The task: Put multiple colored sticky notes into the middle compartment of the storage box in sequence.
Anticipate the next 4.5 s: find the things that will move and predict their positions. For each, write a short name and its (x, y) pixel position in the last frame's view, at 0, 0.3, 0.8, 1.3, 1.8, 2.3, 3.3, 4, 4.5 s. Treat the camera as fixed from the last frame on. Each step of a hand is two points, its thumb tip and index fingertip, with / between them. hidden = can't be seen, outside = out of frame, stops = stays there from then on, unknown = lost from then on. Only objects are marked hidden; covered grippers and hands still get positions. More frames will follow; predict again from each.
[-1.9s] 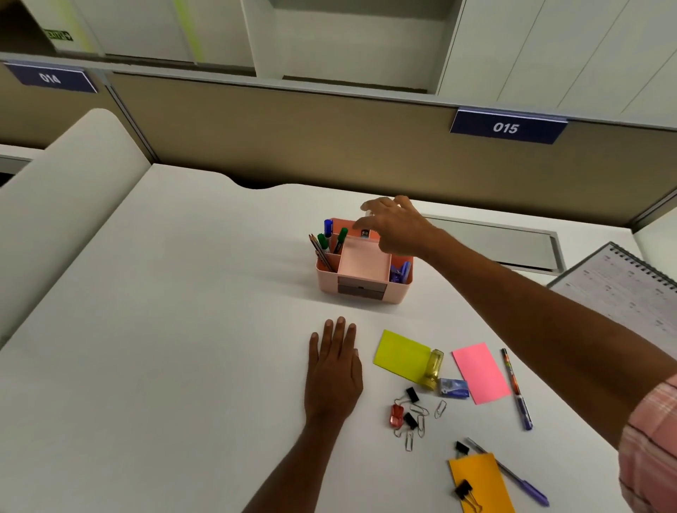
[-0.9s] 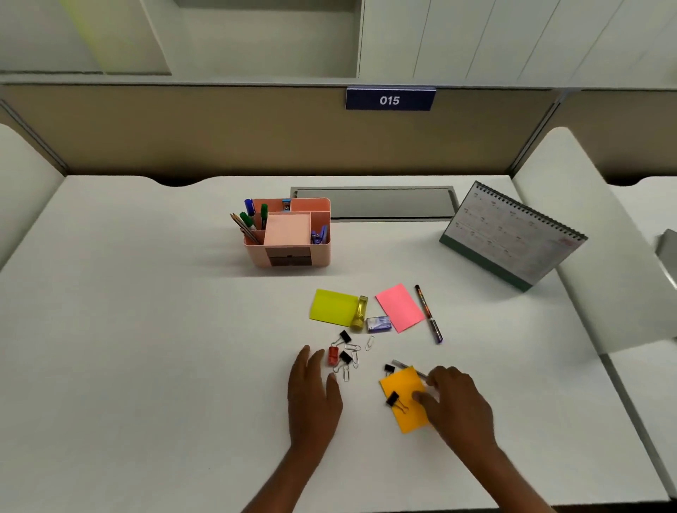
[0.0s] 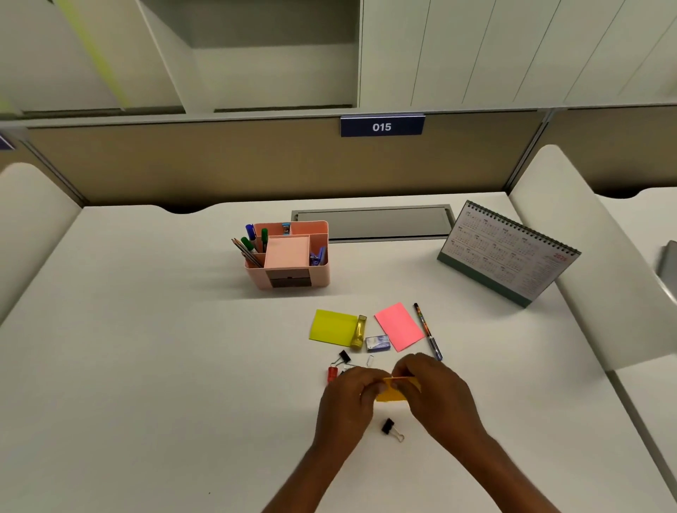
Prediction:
orange sticky note pad: (392, 389) (358, 333) (312, 231) (308, 224) stops
yellow sticky note pad: (333, 328) (333, 328) (333, 328) (333, 328) (333, 328) (333, 328) (335, 328) (323, 312) (315, 241)
left hand: (379, 381)/(384, 371) (337, 329)/(341, 329) (301, 220)/(296, 214) (291, 211)/(291, 206) (300, 232)/(294, 225) (300, 235)/(301, 227) (329, 342)/(324, 314) (323, 321)/(314, 305) (301, 233)/(296, 225)
right hand: (398, 382)/(397, 379) (380, 323)/(375, 321) (322, 215)/(318, 215) (322, 211)/(318, 215) (307, 229)/(312, 228) (326, 229)/(325, 224) (355, 310)/(351, 301) (340, 307)/(341, 298) (335, 230)/(329, 226)

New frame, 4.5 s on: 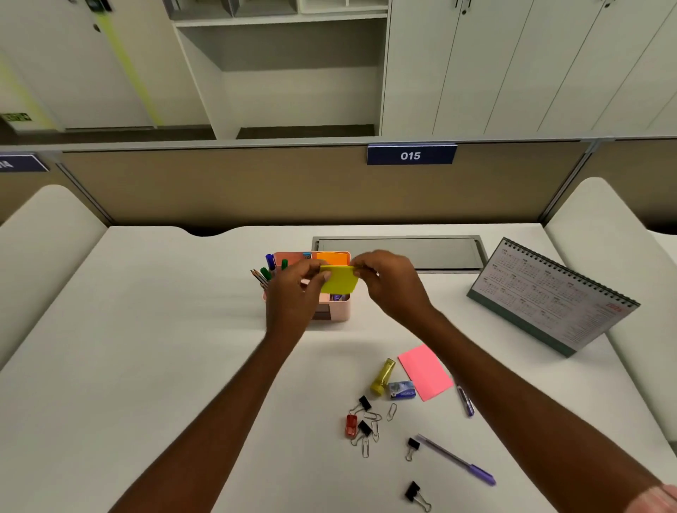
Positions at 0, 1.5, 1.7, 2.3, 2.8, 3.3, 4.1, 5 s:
yellow sticky note pad: (338, 279) (333, 256) stops
pink sticky note pad: (425, 371) (425, 371) (425, 371) (425, 371) (421, 371) (422, 371) (405, 300) (333, 254)
left hand: (324, 271)/(319, 262) (321, 246)/(316, 242) (322, 252)/(312, 250) (357, 270)/(354, 265) (409, 354)/(398, 332) (422, 375)/(403, 350) (384, 292)/(385, 289) (317, 246)/(313, 240)
right hand: (361, 269)/(354, 264) (346, 249)/(348, 249) (336, 259)/(343, 253) (371, 283)/(366, 275) (427, 386)/(416, 345) (427, 383)/(425, 345) (420, 284)/(411, 283) (351, 245)/(346, 250)

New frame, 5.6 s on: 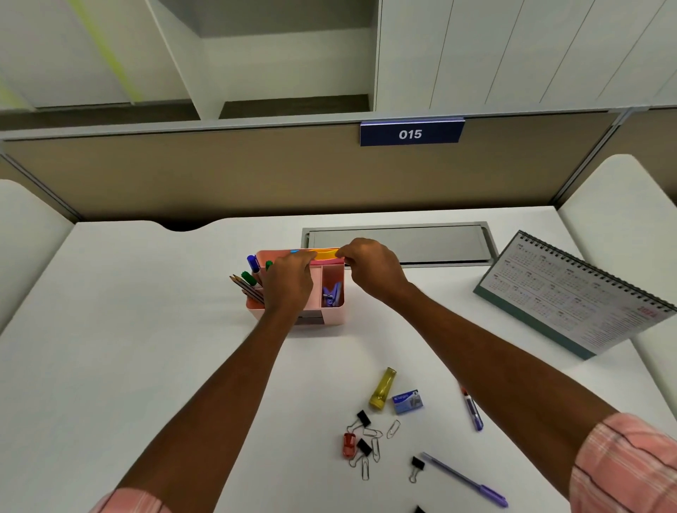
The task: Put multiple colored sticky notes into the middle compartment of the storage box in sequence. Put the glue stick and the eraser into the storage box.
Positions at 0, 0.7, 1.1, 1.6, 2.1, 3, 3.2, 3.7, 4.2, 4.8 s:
blue-wrapped eraser: (407, 401) (407, 401) (407, 401) (403, 399) (406, 394) (293, 261) (290, 253) (293, 254) stops
left hand: (310, 261)/(305, 246) (318, 274)/(313, 253) (339, 316)/(339, 299) (371, 388)/(370, 377) (394, 389)/(388, 381) (277, 266)/(287, 259) (290, 292)/(291, 274) (307, 317)/(297, 288) (306, 317)/(298, 285) (326, 342)/(326, 324)
right hand: (344, 264)/(339, 254) (355, 285)/(335, 254) (380, 323)/(373, 293) (392, 416)/(406, 369) (399, 406)/(401, 395) (294, 251)/(288, 241) (287, 248)/(280, 243) (294, 265)/(279, 260) (299, 249)/(275, 244) (380, 345)/(370, 331)

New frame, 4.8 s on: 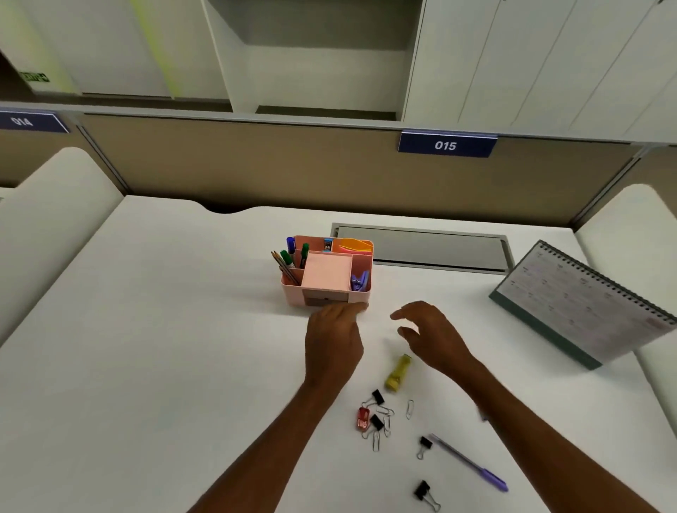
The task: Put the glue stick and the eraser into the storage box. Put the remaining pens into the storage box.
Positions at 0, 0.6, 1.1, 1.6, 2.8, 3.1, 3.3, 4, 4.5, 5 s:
yellow glue stick: (398, 373) (398, 376) (373, 327) (319, 267) (311, 267) stops
small red sharpener: (363, 419) (363, 419) (363, 419) (363, 419) (363, 419) (363, 419) (363, 419) (365, 420) (373, 406) (356, 368)
left hand: (355, 319)/(357, 303) (386, 370)/(389, 363) (374, 332)/(363, 323) (302, 273)/(302, 266) (317, 294)/(316, 284) (361, 336)/(366, 322) (389, 360)/(399, 347) (367, 430)/(364, 408) (376, 413)/(378, 404) (345, 356)/(360, 367)
right hand: (401, 331)/(393, 318) (389, 388)/(403, 355) (366, 347)/(376, 312) (313, 285)/(322, 250) (332, 294)/(339, 269) (371, 339)/(371, 320) (399, 367)/(401, 345) (416, 445)/(410, 427) (390, 422)/(385, 394) (367, 370)/(357, 355)

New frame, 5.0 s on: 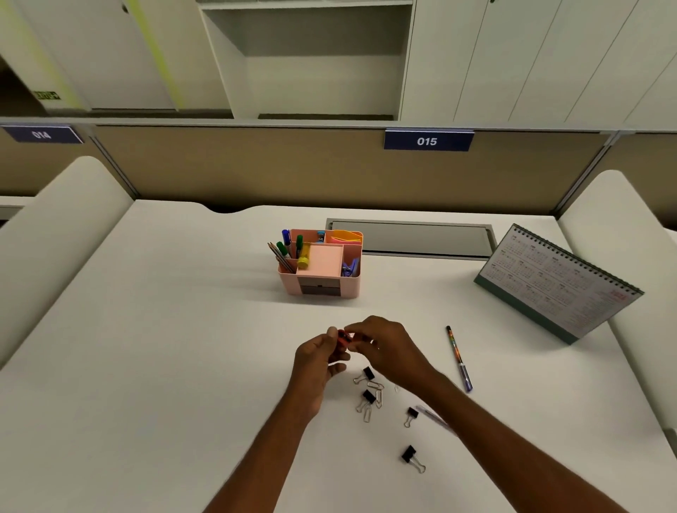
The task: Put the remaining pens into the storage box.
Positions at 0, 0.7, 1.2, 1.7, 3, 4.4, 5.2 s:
small red sharpener: (343, 341) (323, 262) (315, 252) stops
purple capped pen: (436, 419) (436, 419) (436, 419) (436, 419) hidden (458, 370) (348, 251)
left hand: (333, 330)/(348, 340) (316, 295)/(325, 299) (310, 324)/(320, 326) (309, 327)/(318, 328) (406, 371)/(412, 364) (465, 366)/(465, 349) (336, 237)/(333, 231)
right hand: (353, 342)/(344, 329) (321, 268)/(321, 257) (314, 254)/(318, 245) (313, 250)/(317, 240) (413, 385)/(408, 371) (469, 367)/(468, 357) (462, 377)/(466, 378)

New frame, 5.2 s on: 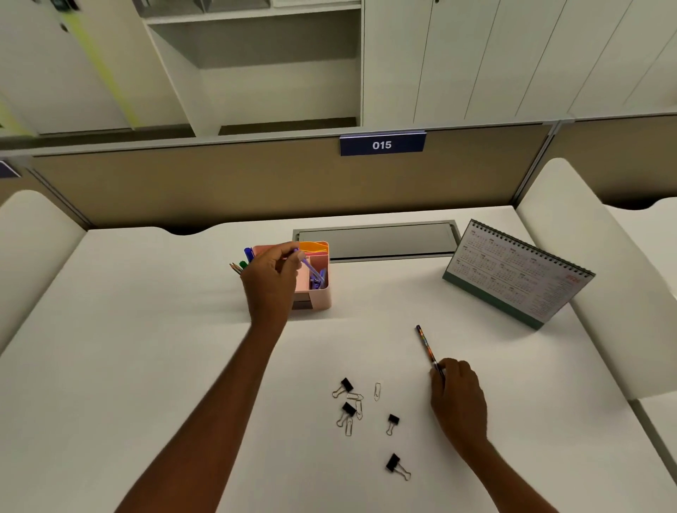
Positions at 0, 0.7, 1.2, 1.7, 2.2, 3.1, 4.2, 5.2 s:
multicolored patterned pen: (429, 353) (429, 353) (429, 353) (427, 344) (405, 343) (323, 279) (314, 261) (319, 257)
left hand: (296, 252)/(293, 246) (308, 242)/(302, 238) (312, 243)/(304, 236) (311, 244)/(301, 236) (386, 353)/(391, 356) (329, 285)/(333, 284) (308, 344)/(313, 339) (308, 361)/(314, 352)
right hand: (439, 376)/(442, 376) (437, 375)/(441, 371) (438, 374)/(441, 369) (442, 371)/(442, 369) (424, 370)/(415, 372) (351, 281)/(351, 274) (318, 245)/(318, 243) (332, 243)/(328, 237)

